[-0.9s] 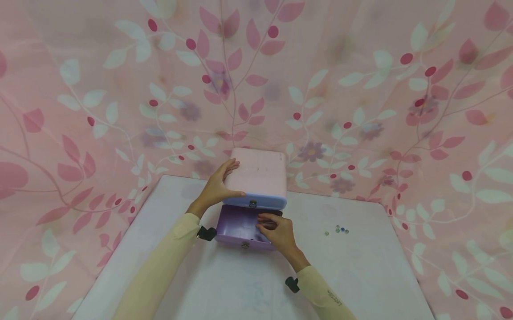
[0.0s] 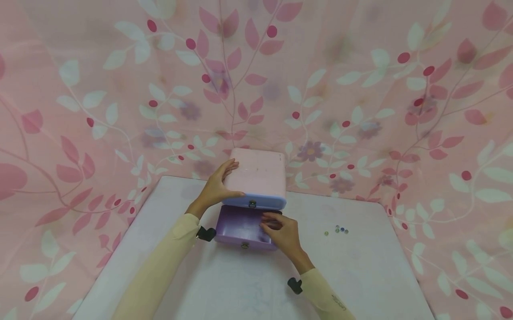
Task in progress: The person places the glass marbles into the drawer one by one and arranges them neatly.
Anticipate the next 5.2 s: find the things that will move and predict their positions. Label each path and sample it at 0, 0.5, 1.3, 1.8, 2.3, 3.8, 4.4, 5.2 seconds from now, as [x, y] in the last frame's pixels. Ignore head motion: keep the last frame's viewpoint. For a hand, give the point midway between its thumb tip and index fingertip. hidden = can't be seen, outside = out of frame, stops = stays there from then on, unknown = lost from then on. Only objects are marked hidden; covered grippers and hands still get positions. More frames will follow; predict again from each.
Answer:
yellowish glass marble: [326, 233] [326, 233] hidden hidden hidden [317, 219] [296, 210] [282, 213]
right hand: [261, 222] [281, 218] [321, 222] [329, 228] [329, 230] [316, 217] [296, 210] [282, 214]

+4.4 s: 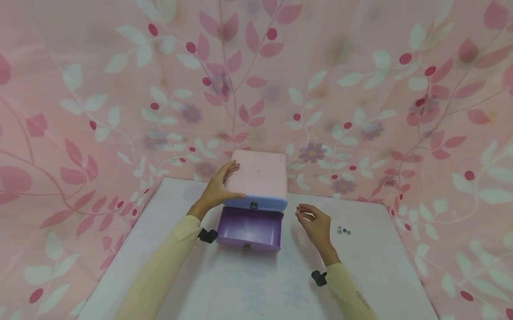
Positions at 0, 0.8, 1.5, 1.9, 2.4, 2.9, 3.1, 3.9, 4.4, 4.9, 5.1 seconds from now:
yellowish glass marble: [297, 212] [283, 214] [268, 220] [262, 224] hidden hidden hidden [266, 242] stops
right hand: [297, 211] [283, 215] [266, 220] [261, 224] [260, 227] [260, 227] [260, 227] [268, 223] [286, 219] [322, 218] [333, 220]

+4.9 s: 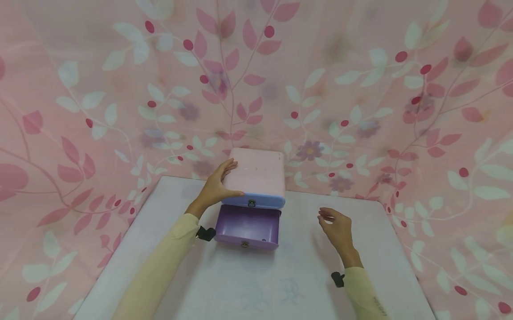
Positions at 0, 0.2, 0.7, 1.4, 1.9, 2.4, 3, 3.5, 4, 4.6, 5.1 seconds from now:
clear greenish glass marble: [345, 229] [345, 229] [345, 229] [346, 230] [346, 229] [345, 228] [344, 223] [327, 216] [313, 211] [297, 208] [283, 211]
right hand: [319, 215] [330, 218] [348, 224] [350, 227] [347, 229] [346, 228] [346, 220] [327, 213] [314, 209] [298, 206] [284, 211]

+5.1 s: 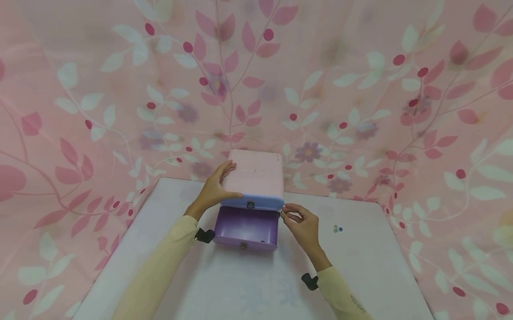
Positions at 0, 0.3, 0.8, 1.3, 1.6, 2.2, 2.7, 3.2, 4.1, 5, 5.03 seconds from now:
clear greenish glass marble: [282, 212] [276, 215] [268, 217] [259, 223] [256, 225] [255, 230] [255, 234] [253, 240] stops
right hand: [283, 212] [277, 216] [268, 216] [258, 222] [255, 225] [255, 226] [255, 227] [254, 224] [274, 218] [318, 219] [320, 219]

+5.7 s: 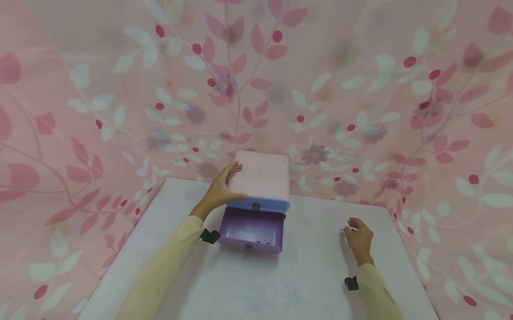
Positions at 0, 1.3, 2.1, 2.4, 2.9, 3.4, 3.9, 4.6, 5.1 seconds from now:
blue glass marble: hidden [346, 231] [341, 226] [331, 222] [322, 219] [311, 212] [297, 215] [284, 216] [272, 221]
right hand: [349, 224] [345, 230] [341, 226] [333, 221] [323, 218] [312, 211] [299, 213] [285, 216] [272, 220]

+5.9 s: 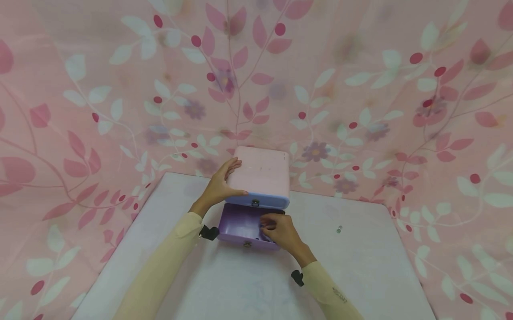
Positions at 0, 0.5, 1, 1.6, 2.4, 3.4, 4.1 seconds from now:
blue glass marble: [261, 227] [263, 230] [267, 236] [272, 243] stops
right hand: [260, 225] [260, 225] [260, 223] [273, 221] [314, 218] [339, 221] [343, 224]

